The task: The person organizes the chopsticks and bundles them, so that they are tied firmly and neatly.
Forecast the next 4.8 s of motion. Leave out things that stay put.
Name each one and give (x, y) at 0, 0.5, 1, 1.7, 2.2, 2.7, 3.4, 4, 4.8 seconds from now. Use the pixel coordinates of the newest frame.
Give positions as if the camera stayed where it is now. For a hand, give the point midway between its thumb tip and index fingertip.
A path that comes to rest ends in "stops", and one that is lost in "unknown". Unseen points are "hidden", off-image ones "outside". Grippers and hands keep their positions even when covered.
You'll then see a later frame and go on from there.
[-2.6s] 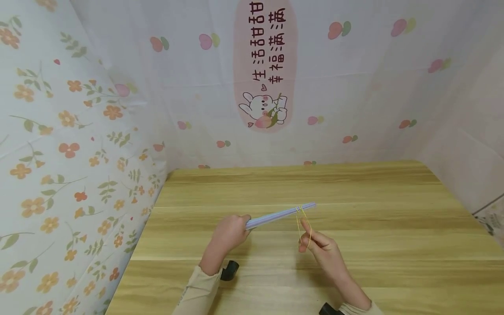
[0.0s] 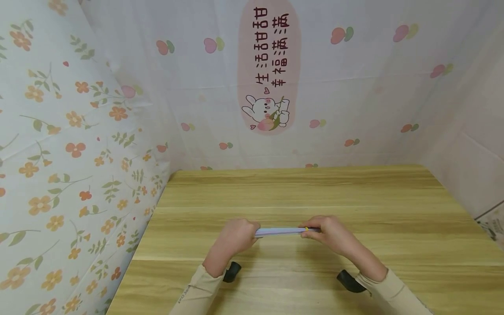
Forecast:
yellow rubber band: (306, 230) (305, 230) (304, 227) stops
right hand: (303, 233) (301, 233) (307, 229) (307, 231) (304, 229) (301, 228) (295, 225) (303, 231) (302, 234)

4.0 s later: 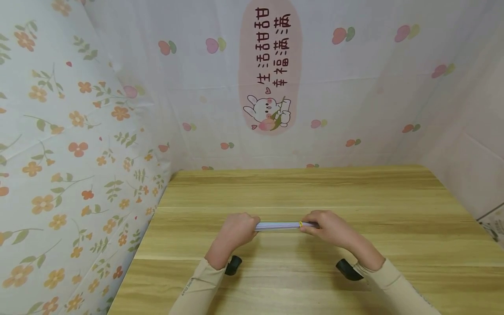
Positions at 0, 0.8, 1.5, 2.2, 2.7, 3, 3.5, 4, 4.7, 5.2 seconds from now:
right hand: (304, 231) (304, 234) (299, 231) (301, 227) (302, 228) (296, 226) (292, 223) (300, 230) (301, 230) (297, 228)

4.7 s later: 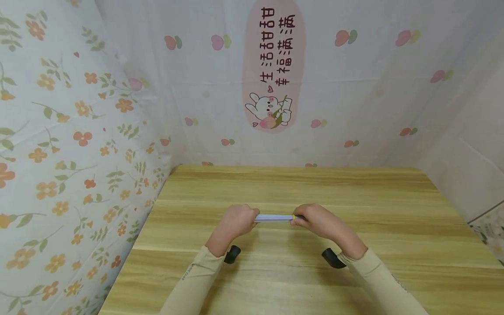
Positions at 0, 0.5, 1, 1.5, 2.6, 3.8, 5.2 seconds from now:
yellow rubber band: (294, 217) (293, 217) (292, 218) (291, 219) (289, 219) (286, 221) (284, 219)
right hand: (298, 226) (294, 225) (288, 220) (284, 221) (291, 227) (291, 227) (279, 220)

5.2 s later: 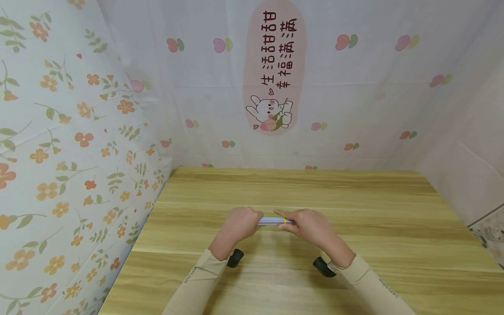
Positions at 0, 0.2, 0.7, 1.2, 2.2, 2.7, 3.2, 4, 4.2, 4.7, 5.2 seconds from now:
bundle of light blue chopsticks: (279, 220) (279, 222) (279, 223) (279, 223) (279, 224) (281, 221) (280, 221) (279, 222) (278, 224) (277, 228) (278, 233)
yellow rubber band: (284, 220) (284, 221) (285, 223) (282, 223) (281, 224) (280, 220) (279, 220) (279, 222) (279, 224) (279, 228) (279, 233)
left hand: (263, 224) (262, 224) (262, 227) (261, 226) (261, 226) (263, 224) (263, 222) (267, 230) (267, 231) (266, 232) (265, 235)
right hand: (279, 222) (283, 224) (289, 230) (283, 229) (286, 231) (279, 224) (278, 223) (290, 226) (289, 228) (289, 232) (289, 237)

